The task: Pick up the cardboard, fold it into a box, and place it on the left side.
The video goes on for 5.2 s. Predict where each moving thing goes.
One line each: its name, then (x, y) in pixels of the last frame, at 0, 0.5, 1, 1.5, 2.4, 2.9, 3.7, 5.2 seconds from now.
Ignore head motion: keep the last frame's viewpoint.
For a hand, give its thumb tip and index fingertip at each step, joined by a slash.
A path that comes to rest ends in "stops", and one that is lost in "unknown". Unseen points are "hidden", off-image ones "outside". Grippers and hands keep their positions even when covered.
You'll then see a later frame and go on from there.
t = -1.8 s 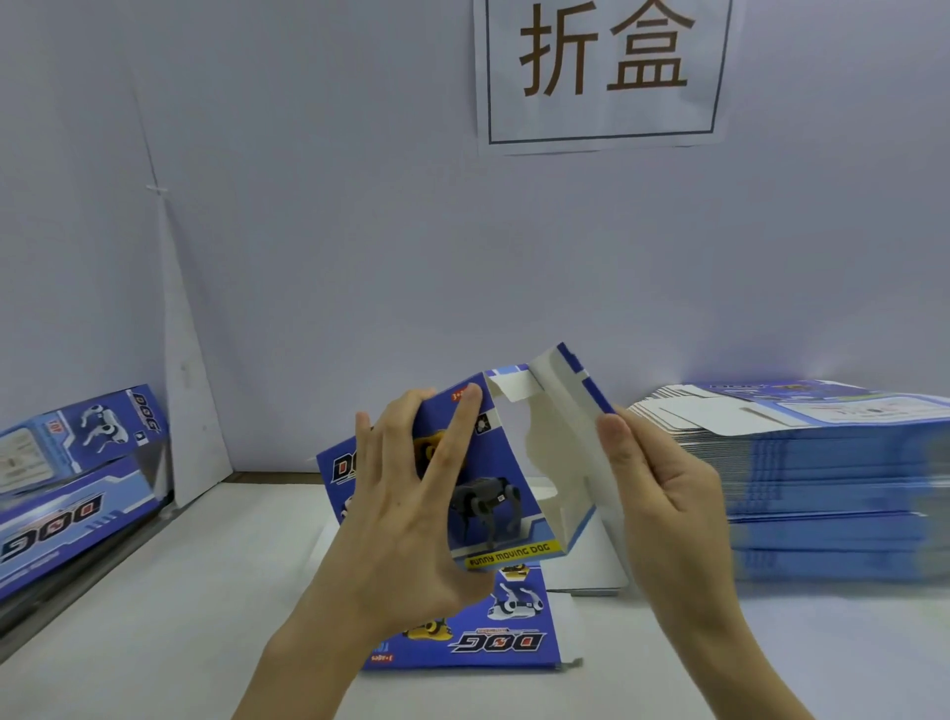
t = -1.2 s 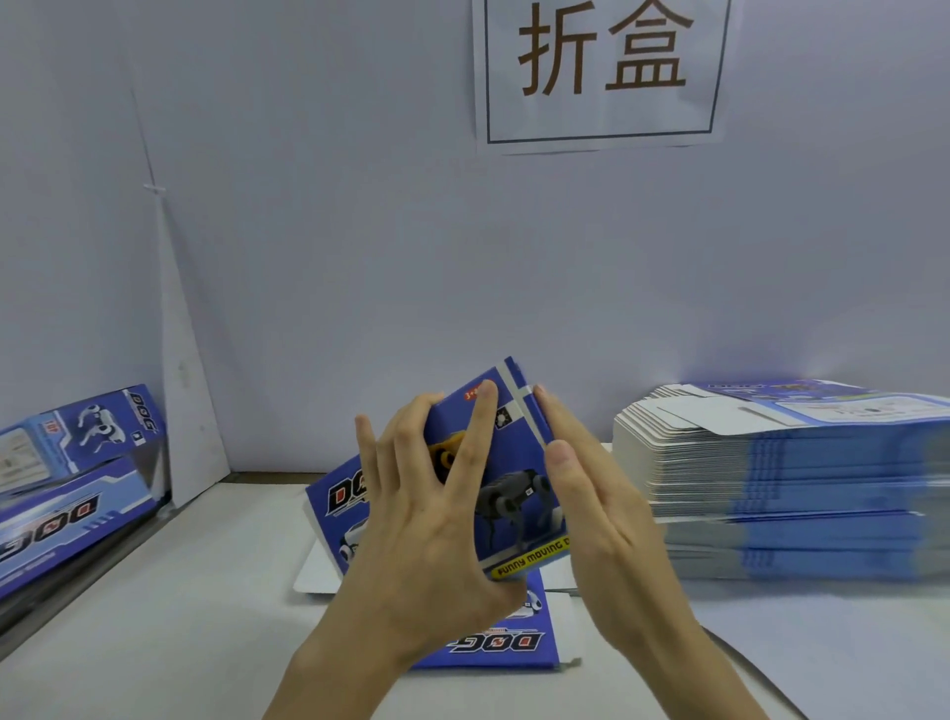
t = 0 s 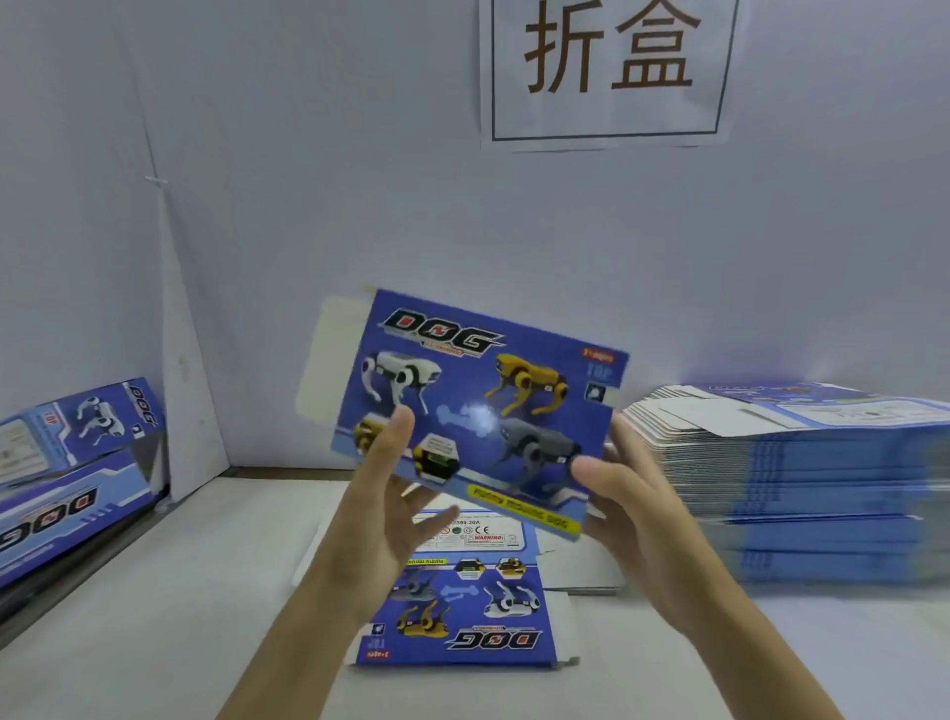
blue robot dog toy box: (478, 411) (521, 464) (506, 528) (494, 514) (481, 481) (499, 465) (487, 494) (514, 432)
left hand: (422, 428)/(429, 412) (498, 528)/(470, 410) (410, 455)/(420, 459) (414, 440)/(444, 479) unknown
right hand: (563, 476)/(567, 398) (614, 423)/(584, 445) (597, 450)/(577, 463) (578, 470)/(560, 473) (651, 431)/(625, 419) (599, 444)/(572, 441) (650, 431)/(624, 409) (572, 516)/(548, 430)

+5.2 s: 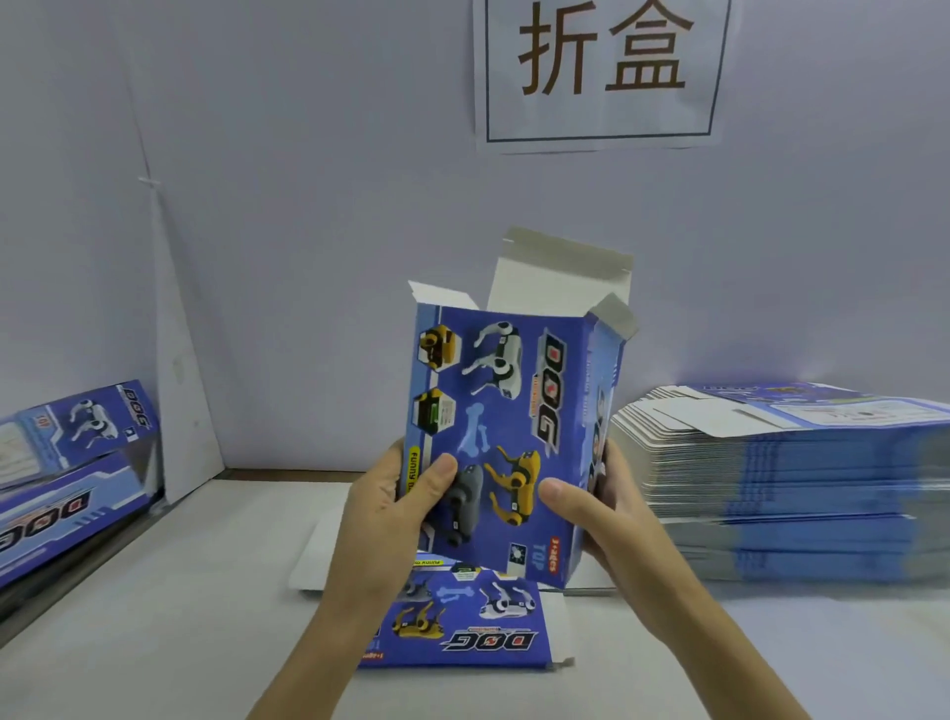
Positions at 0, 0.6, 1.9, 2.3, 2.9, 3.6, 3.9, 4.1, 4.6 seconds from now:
blue robot dog toy box: (508, 434) (439, 408) hidden hidden hidden hidden hidden hidden hidden
blue robot dog toy box: (457, 606) (457, 606) (460, 437) (569, 429) (571, 454) (526, 448) (495, 435) (514, 447) (540, 423)
left hand: (445, 457)/(460, 456) (378, 455)/(390, 444) (401, 413)/(410, 418) (508, 513)/(467, 383) (495, 502)/(457, 414) (571, 462)/(505, 391) (413, 409)/(403, 387) (503, 471)/(423, 375) (515, 536)/(441, 391)
right hand: (565, 518)/(543, 431) (524, 473)/(512, 439) (597, 442)/(625, 387) (633, 429)/(628, 407) (620, 430)/(657, 385) (531, 467)/(532, 397) (554, 455)/(583, 386) (602, 444)/(603, 425) (607, 428)/(638, 364)

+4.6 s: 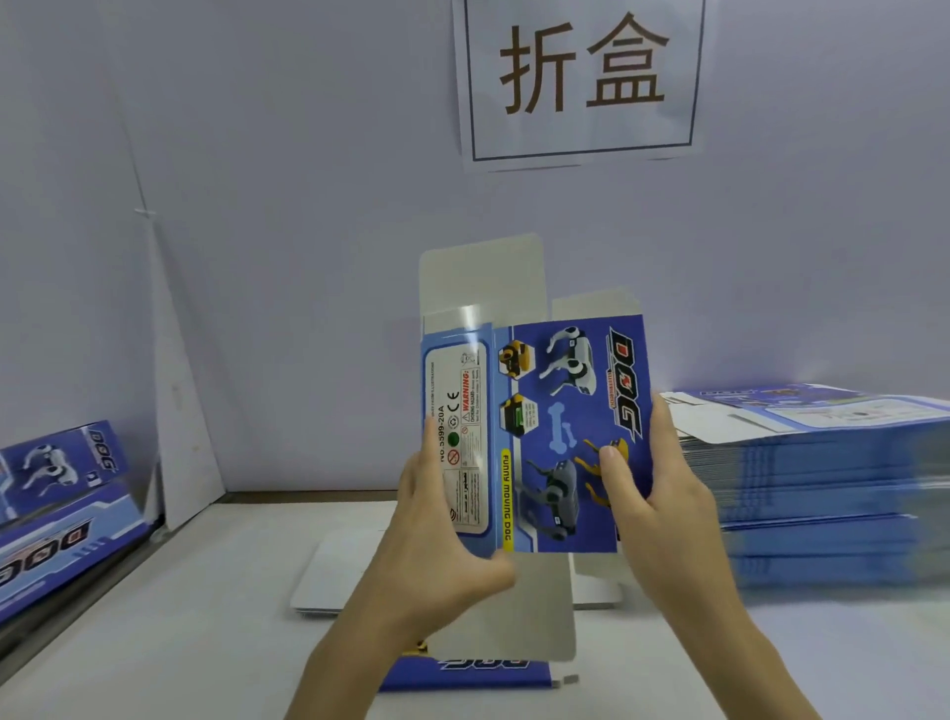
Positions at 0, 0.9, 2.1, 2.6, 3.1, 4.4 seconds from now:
blue robot dog toy box: (531, 438) (504, 482) (470, 483) (533, 441) (559, 456) (564, 482)
left hand: (513, 552)/(433, 410) (454, 481)/(464, 496) (483, 513)/(510, 475) (417, 433)/(433, 427) (501, 577)/(469, 414) (481, 472)/(508, 440)
right hand: (599, 440)/(626, 376) (577, 466)/(570, 460) (492, 523)/(509, 514) (579, 435)/(593, 380) (681, 387)/(597, 378) (609, 511)/(579, 445)

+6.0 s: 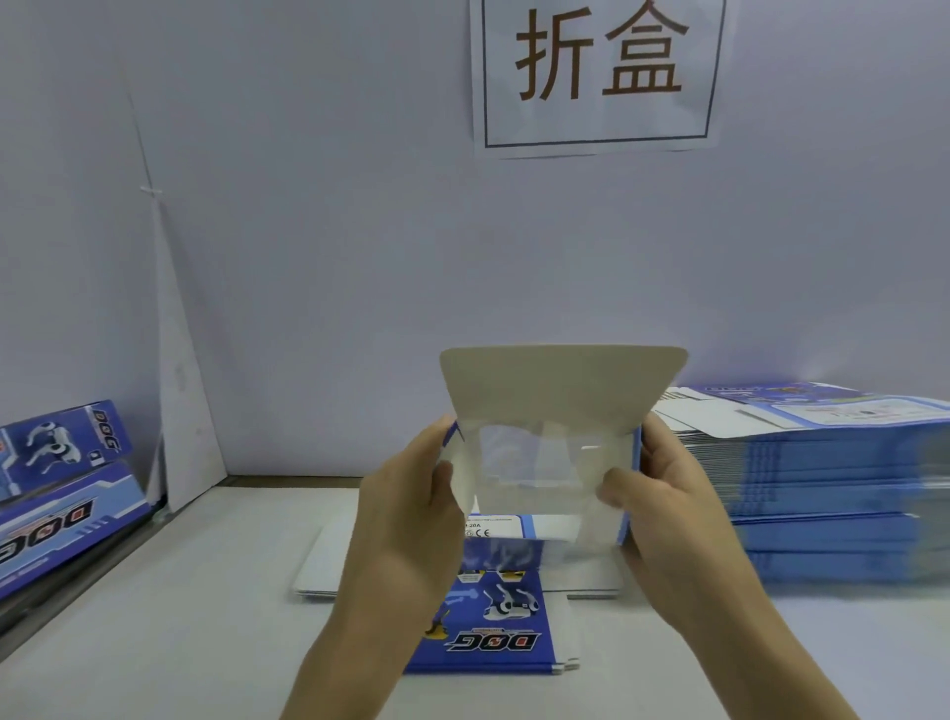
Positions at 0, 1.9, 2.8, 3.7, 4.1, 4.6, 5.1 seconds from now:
blue robot dog toy box: (545, 475) (483, 446) (473, 462) (467, 472) (470, 476) (464, 465) (446, 474)
left hand: (427, 454)/(477, 425) (550, 569)/(460, 346) (520, 575)/(470, 367) (551, 555)/(484, 380) (564, 570)/(493, 382) (533, 544)/(454, 360) (516, 573)/(485, 386)
right hand: (588, 494)/(561, 417) (637, 421)/(641, 399) (642, 409)/(610, 406) (572, 443)/(552, 389) (540, 455)/(536, 390) (524, 474)/(534, 383) (510, 498)/(557, 389)

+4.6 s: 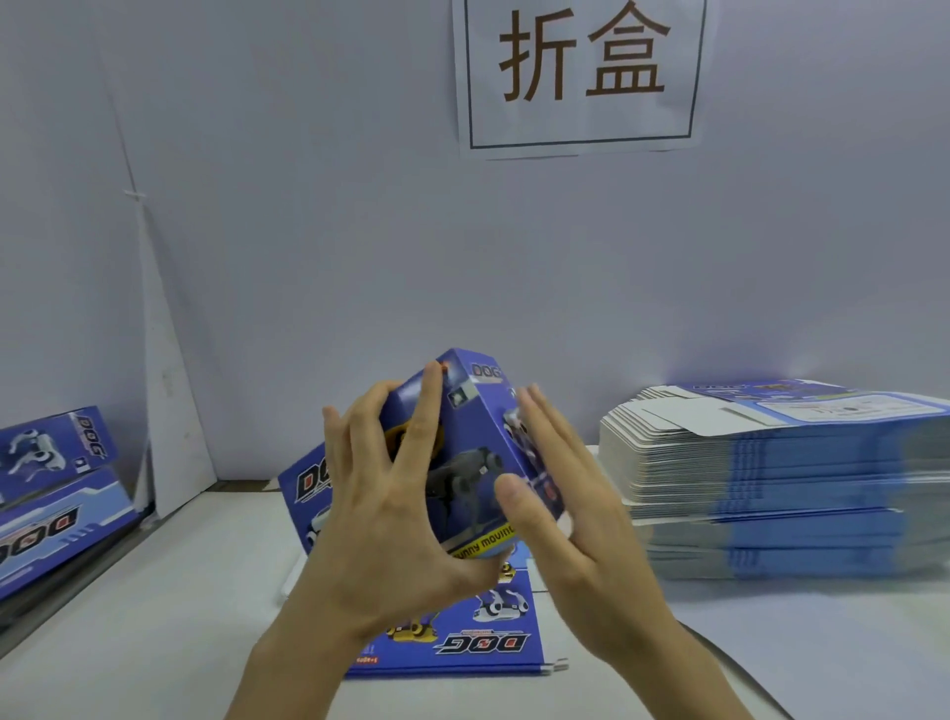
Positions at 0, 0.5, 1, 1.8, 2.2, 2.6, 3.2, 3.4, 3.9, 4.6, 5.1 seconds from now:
blue robot dog toy box: (445, 468) (428, 477) (467, 428) (470, 559) (467, 559) (484, 538) (497, 499) (508, 504) (483, 497) (460, 492) (472, 463)
left hand: (515, 545)/(435, 362) (499, 574)/(466, 388) (437, 467)/(405, 413) (371, 462)/(384, 481) (385, 497)/(409, 503) (451, 476)/(410, 439) (506, 584)/(440, 427) (519, 522)/(454, 409) (511, 594)/(447, 411) (502, 568)/(439, 406) (437, 450)/(430, 430)
right hand: (503, 475)/(515, 385) (490, 500)/(539, 389) (547, 537)/(535, 465) (559, 480)/(548, 489) (543, 521)/(524, 516) (553, 491)/(539, 463) (637, 417)/(620, 410) (595, 467)/(567, 473) (643, 424)/(665, 387) (626, 422)/(645, 385) (508, 531)/(520, 420)

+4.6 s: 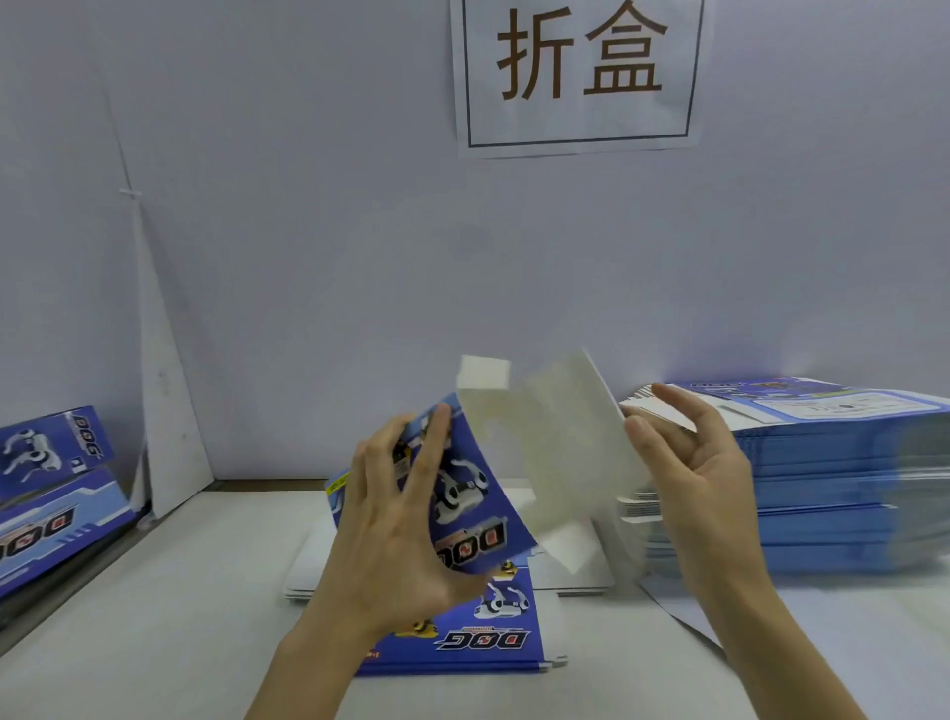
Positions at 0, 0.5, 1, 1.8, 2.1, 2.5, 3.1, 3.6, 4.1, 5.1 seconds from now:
blue robot dog toy box: (460, 490) (471, 462) (474, 454) outside outside hidden hidden hidden hidden hidden
blue robot dog toy box: (475, 621) (475, 621) (475, 621) (475, 621) (430, 573) (429, 547) hidden (482, 424) (508, 420) (484, 462)
left hand: (501, 566)/(439, 404) (437, 448)/(429, 429) (442, 456)/(444, 447) (347, 474)/(326, 428) (466, 643)/(468, 581) (457, 562)/(455, 564) (326, 404)/(340, 402) (471, 510)/(404, 396) (495, 521)/(446, 405) (440, 484)/(442, 467)
right hand: (624, 420)/(643, 383) (508, 528)/(519, 418) (526, 490)/(521, 438) (493, 502)/(478, 496) (482, 560)/(477, 536) (534, 509)/(527, 479) (545, 470)/(543, 440) (578, 443)/(584, 405) (552, 449)/(568, 415) (569, 474)/(559, 438)

